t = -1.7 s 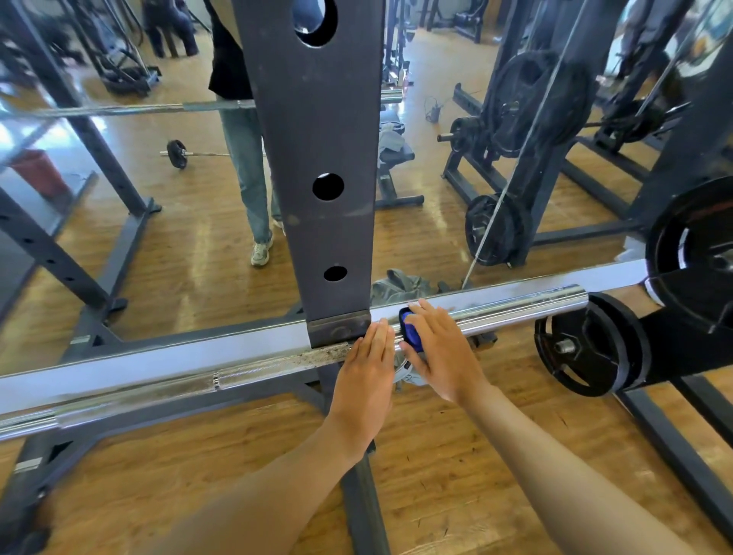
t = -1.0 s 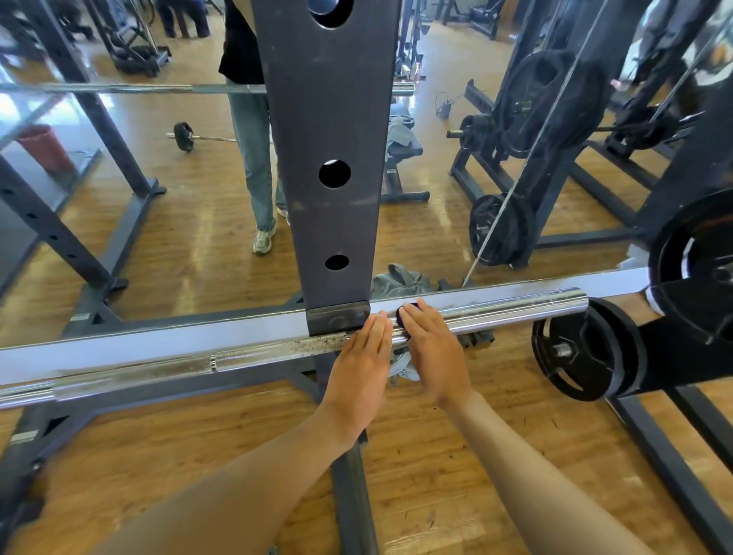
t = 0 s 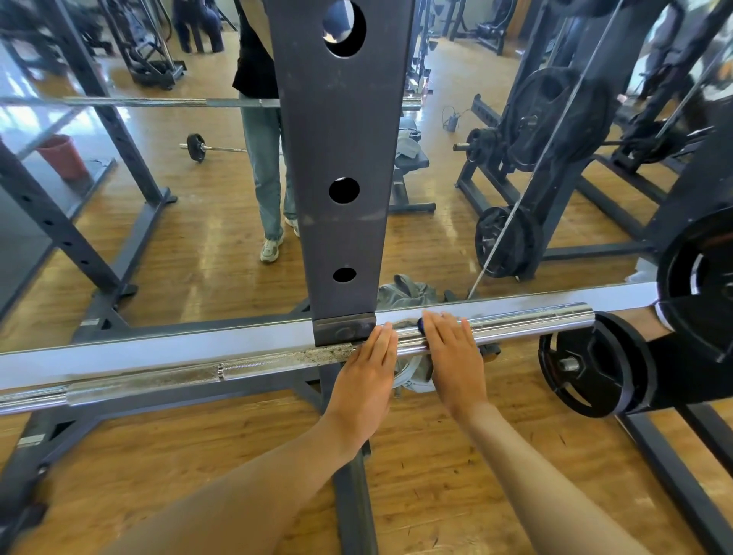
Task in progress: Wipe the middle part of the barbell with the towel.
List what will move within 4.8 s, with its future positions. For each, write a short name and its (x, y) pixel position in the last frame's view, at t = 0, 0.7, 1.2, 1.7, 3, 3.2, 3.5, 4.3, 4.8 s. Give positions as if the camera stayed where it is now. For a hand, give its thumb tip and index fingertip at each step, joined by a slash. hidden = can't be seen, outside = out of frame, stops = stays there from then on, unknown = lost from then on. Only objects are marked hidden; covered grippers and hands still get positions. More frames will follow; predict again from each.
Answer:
small blue towel: (424, 327) (428, 337) (421, 334) (415, 332) (442, 330) (450, 328) (455, 326) (464, 323) (474, 326)
left hand: (376, 388)/(386, 334) (379, 383)/(387, 330) (387, 380)/(390, 330) (389, 388)/(390, 330) (393, 380)/(392, 323) (396, 376)/(392, 322) (397, 366)/(392, 323) (443, 305)/(418, 300) (450, 319)/(429, 301)
right hand: (436, 360)/(425, 315) (427, 372)/(413, 323) (410, 371)/(402, 325) (423, 373)/(420, 325) (450, 374)/(448, 320) (465, 371)/(453, 319) (468, 367)/(457, 318) (465, 364)/(461, 316) (469, 355)/(469, 313)

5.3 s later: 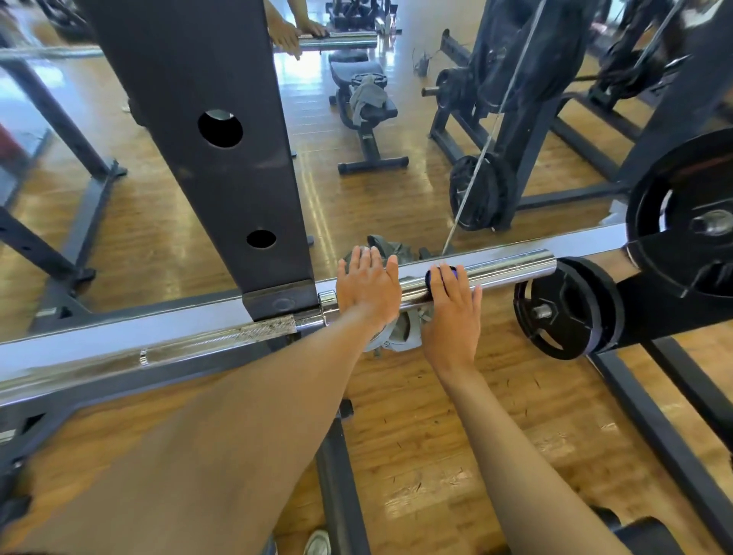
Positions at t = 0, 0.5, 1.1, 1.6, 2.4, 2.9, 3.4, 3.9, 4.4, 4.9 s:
small blue towel: (435, 279) (444, 279) (432, 278) (398, 288) (366, 298) (374, 292) (359, 298) (369, 295) stops
left hand: (390, 257)/(371, 245) (392, 258)/(368, 247) (402, 276)/(372, 252) (393, 286)/(368, 259) (359, 354)/(342, 291) (341, 377)/(335, 311) (328, 350)/(328, 299) (319, 342)/(325, 298) (299, 349)/(336, 318) (304, 336)/(333, 299)
right hand: (441, 317)/(436, 268) (452, 309)/(445, 268) (435, 312)/(432, 270) (412, 317)/(401, 275) (385, 331)/(362, 284) (387, 324)/(375, 270) (373, 330)/(360, 277) (385, 329)/(369, 276) (379, 328)/(362, 273) (382, 322)/(366, 274)

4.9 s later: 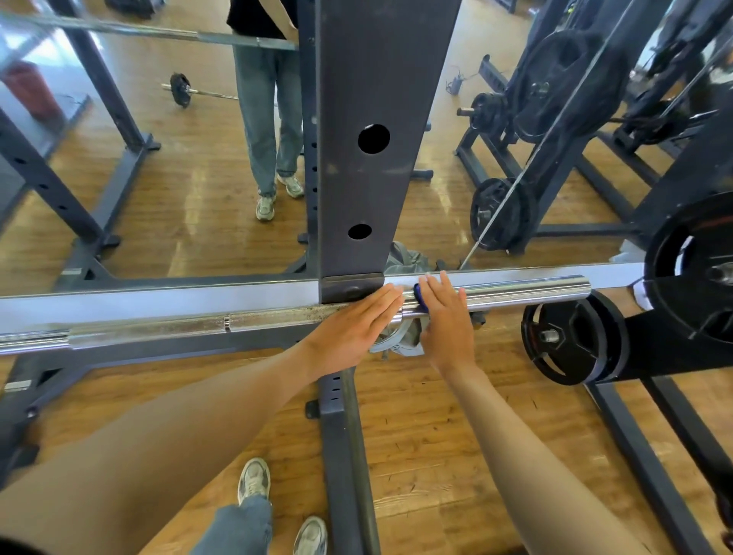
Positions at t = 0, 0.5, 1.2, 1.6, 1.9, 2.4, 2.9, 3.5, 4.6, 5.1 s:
small blue towel: (421, 294) (417, 296) (412, 297) (451, 294) (435, 295) (453, 293) (453, 296) (466, 296) (483, 292) (474, 289)
left hand: (368, 323)/(398, 293) (369, 327)/(402, 297) (368, 327)/(403, 295) (363, 326)/(406, 321) (367, 323)/(402, 295) (368, 331)/(408, 306) (443, 303)/(446, 263) (452, 279)/(424, 258) (452, 275)/(423, 253) (453, 267)/(427, 248)
right hand: (431, 321)/(424, 275) (424, 326)/(422, 279) (422, 326)/(415, 286) (453, 324)/(460, 282) (439, 324)/(442, 280) (452, 324)/(456, 281) (458, 325)/(450, 284) (481, 326)/(473, 284) (493, 324)/(490, 277) (482, 320)/(475, 277)

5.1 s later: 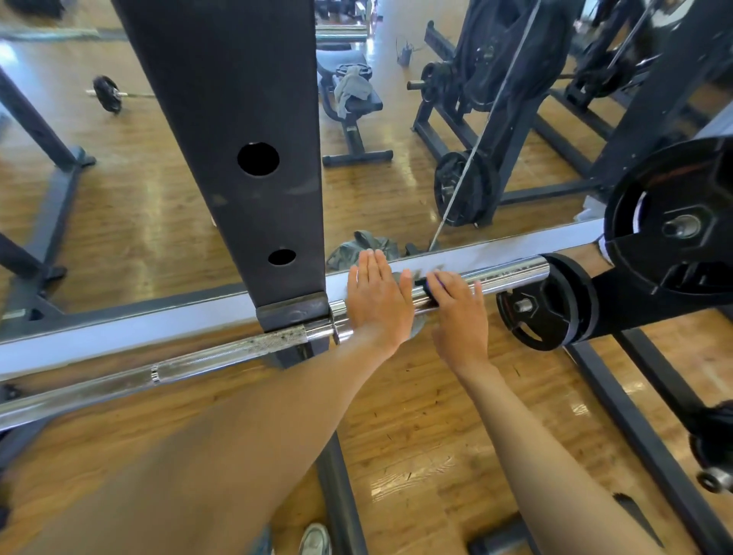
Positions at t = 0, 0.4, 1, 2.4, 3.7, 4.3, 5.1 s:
small blue towel: (431, 287) (423, 295) (416, 294) (434, 295) (455, 294) (454, 293) (462, 292)
left hand: (402, 270)/(374, 251) (407, 286)/(379, 266) (419, 305)/(387, 273) (419, 287)/(384, 270) (420, 279)/(385, 266) (428, 293)/(397, 261) (442, 349)/(421, 303)
right hand: (443, 318)/(430, 275) (429, 319)/(422, 277) (429, 317)/(418, 280) (431, 314)/(424, 282) (460, 323)/(455, 274) (458, 312)/(450, 273) (469, 321)/(462, 273)

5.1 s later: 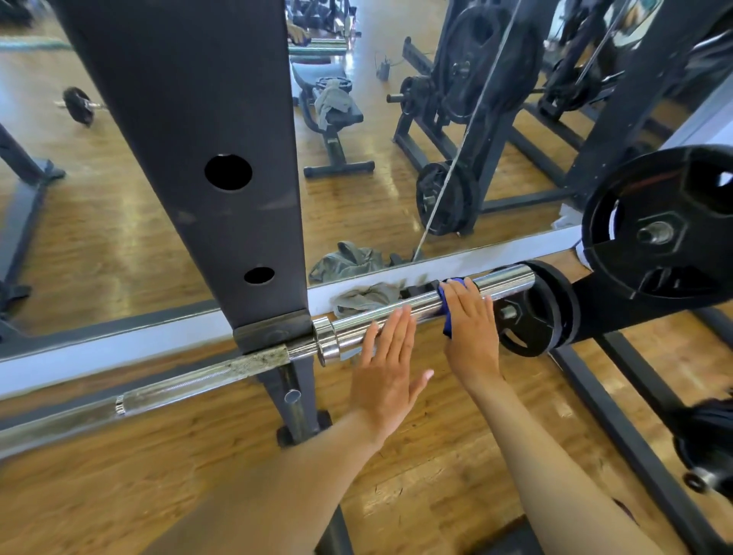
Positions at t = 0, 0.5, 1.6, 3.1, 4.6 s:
small blue towel: (449, 304) (434, 304) (435, 306) (432, 306) (439, 308)
left hand: (431, 365)/(408, 317) (414, 295)/(387, 264) (418, 294)/(389, 267) (380, 318)/(403, 281) (398, 315)/(409, 268)
right hand: (457, 334)/(449, 284) (434, 330)/(429, 284) (444, 336)/(436, 287) (438, 334)/(424, 290) (448, 330)/(431, 287)

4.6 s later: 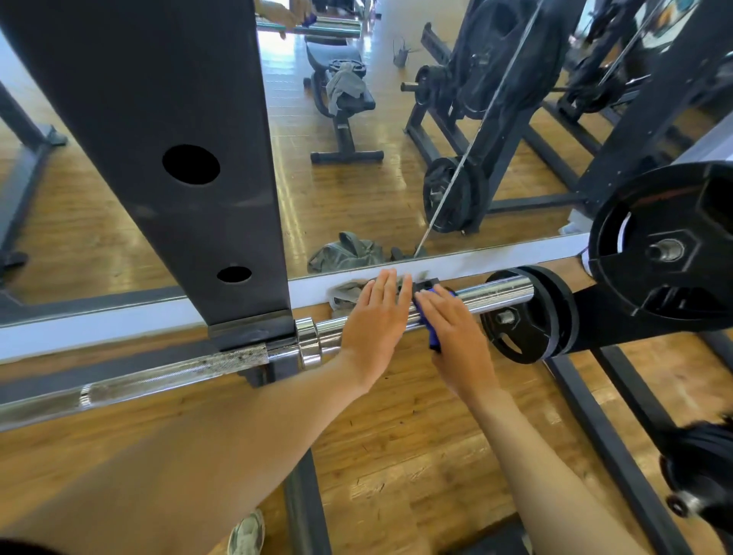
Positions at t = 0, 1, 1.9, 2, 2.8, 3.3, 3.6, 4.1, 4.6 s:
small blue towel: (431, 316) (477, 300) (473, 300) (484, 293) (468, 301) (484, 291) (488, 292) (486, 296) (479, 294)
left hand: (388, 320)/(402, 272) (416, 321)/(425, 264) (418, 323)/(433, 269) (425, 322)/(428, 255) (427, 313)/(442, 262) (430, 310)/(444, 258) (432, 326)/(437, 255) (426, 323)/(445, 267) (418, 324)/(447, 273)
right hand: (438, 339)/(424, 294) (475, 325)/(477, 284) (477, 323)/(474, 285) (481, 319)/(487, 284) (470, 333)/(461, 287) (475, 322)/(478, 282) (487, 318)/(487, 277) (489, 318)/(482, 276) (472, 315)/(474, 278)

